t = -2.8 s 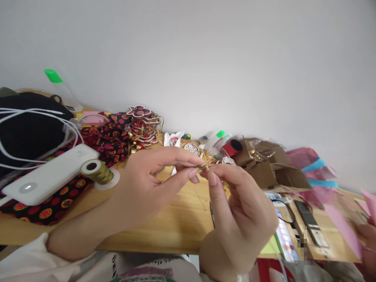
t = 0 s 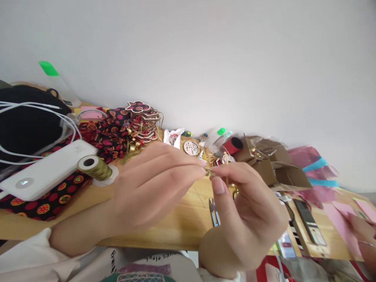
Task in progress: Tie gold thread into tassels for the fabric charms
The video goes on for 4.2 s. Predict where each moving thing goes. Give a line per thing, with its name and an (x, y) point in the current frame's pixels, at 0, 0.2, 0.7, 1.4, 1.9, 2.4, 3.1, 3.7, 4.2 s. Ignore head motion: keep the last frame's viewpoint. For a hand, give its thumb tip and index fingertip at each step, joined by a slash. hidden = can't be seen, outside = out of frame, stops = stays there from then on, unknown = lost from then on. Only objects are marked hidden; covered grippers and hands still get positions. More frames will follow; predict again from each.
gold thread tassel with bell: (208, 172) (207, 172) (208, 173) (203, 173) (207, 173) (202, 174) (197, 176) (206, 177) hidden
wooden toothpick: (227, 161) (227, 160) (228, 181) (228, 182) (229, 181) (228, 183) hidden hidden hidden
left hand: (190, 174)/(206, 175) (192, 178)/(207, 178) (198, 177)/(210, 181) (207, 172)/(212, 176) (206, 170)/(211, 174) (204, 171)/(209, 176) (201, 172)/(212, 177) (199, 173)/(203, 179) (200, 178)/(204, 188)
right hand: (217, 179)/(213, 174) (219, 180)/(214, 176) (218, 179)/(214, 181) (215, 178)/(212, 179) (216, 177)/(214, 174) (214, 179)/(213, 176) (215, 178)/(209, 183) (211, 181)/(205, 183) (206, 185)/(200, 188)

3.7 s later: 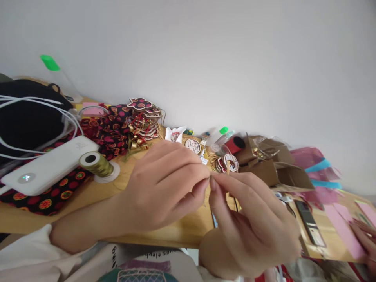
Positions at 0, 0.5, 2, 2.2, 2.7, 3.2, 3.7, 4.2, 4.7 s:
gold thread tassel with bell: (210, 176) hidden (201, 180) (191, 183) (196, 181) (210, 168) (209, 173) stops
left hand: (203, 172)/(207, 179) (203, 178)/(208, 187) (205, 178)/(203, 185) (202, 177)/(202, 184) (203, 174)/(209, 179) (203, 171)/(211, 174) (204, 180)/(215, 177) (202, 180)/(212, 178) (201, 180)/(210, 179)
right hand: (214, 180)/(209, 183) (210, 185)/(204, 188) (207, 186)/(201, 185) (208, 183)/(204, 185) (215, 179)/(213, 180) (214, 179)/(215, 171) (219, 175)/(218, 174) (225, 173)/(222, 174) (225, 173)/(222, 176)

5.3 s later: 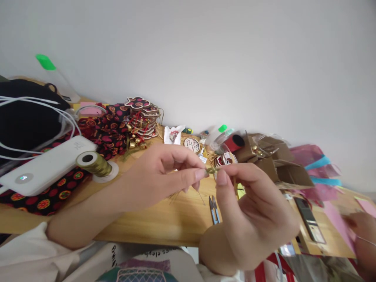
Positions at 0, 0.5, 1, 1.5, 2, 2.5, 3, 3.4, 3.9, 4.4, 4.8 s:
gold thread tassel with bell: (209, 171) (209, 171) (168, 187) (168, 186) (168, 187) (170, 188) (181, 188) (180, 190) (174, 190) (205, 173) (209, 175)
wooden toothpick: hidden hidden (223, 162) (213, 161) (212, 163) (230, 179) (228, 179) (221, 173) (220, 165) (217, 166) hidden
left hand: (204, 172)/(201, 183) (205, 174)/(209, 179) (200, 163)/(205, 160) (201, 163)/(203, 167) (204, 165)/(205, 173) (209, 167)/(205, 174) (211, 170)/(208, 180) (210, 175)/(209, 181) (209, 174)/(207, 174) (204, 178)/(206, 177) (205, 177)/(210, 176)
right hand: (223, 173)/(220, 174) (217, 176)/(216, 170) (221, 179)/(234, 152) (216, 173)/(214, 167) (214, 173)/(213, 165) (238, 164)/(239, 167) (233, 160)/(234, 164) (226, 163)/(235, 164) (220, 172)/(225, 165) (218, 172)/(226, 163) (209, 180)/(212, 170)

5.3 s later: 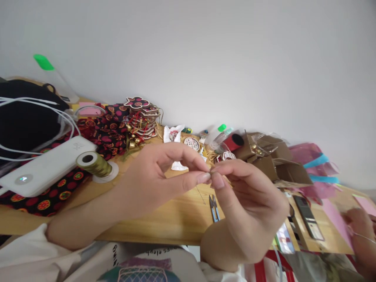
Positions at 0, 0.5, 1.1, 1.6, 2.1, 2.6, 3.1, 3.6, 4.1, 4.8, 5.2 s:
gold thread tassel with bell: (211, 171) (210, 173) (208, 174) (183, 188) (194, 181) (207, 168) (178, 188) (175, 185) (175, 185) (210, 168) (210, 168)
wooden toothpick: hidden hidden hidden hidden (221, 164) (211, 165) (214, 171) (217, 172) (217, 172) (230, 180) (230, 180)
left hand: (204, 173)/(211, 174) (207, 177)/(210, 177) (205, 173)/(208, 175) (207, 174)/(205, 174) (207, 168)/(204, 169) (205, 173)/(206, 169) (209, 177)/(206, 173) (210, 164)/(215, 164) (209, 167)/(214, 168) (207, 170)/(219, 169) (206, 170)/(218, 167)
right hand: (213, 176)/(214, 172) (213, 176)/(215, 174) (210, 177)/(212, 175) (215, 176)/(216, 168) (215, 176)/(226, 157) (214, 173)/(215, 169) (217, 175)/(217, 177) stops

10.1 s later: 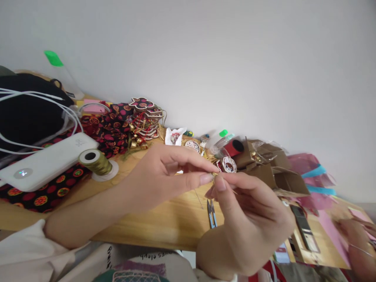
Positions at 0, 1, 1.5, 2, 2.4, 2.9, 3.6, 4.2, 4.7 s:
left hand: (209, 176)/(222, 177) (209, 174)/(222, 178) (209, 175)/(223, 182) (208, 174)/(223, 180) (206, 177)/(221, 181) (209, 176)/(225, 180) (207, 175)/(214, 178) (207, 176)/(214, 181) (207, 178)/(216, 182)

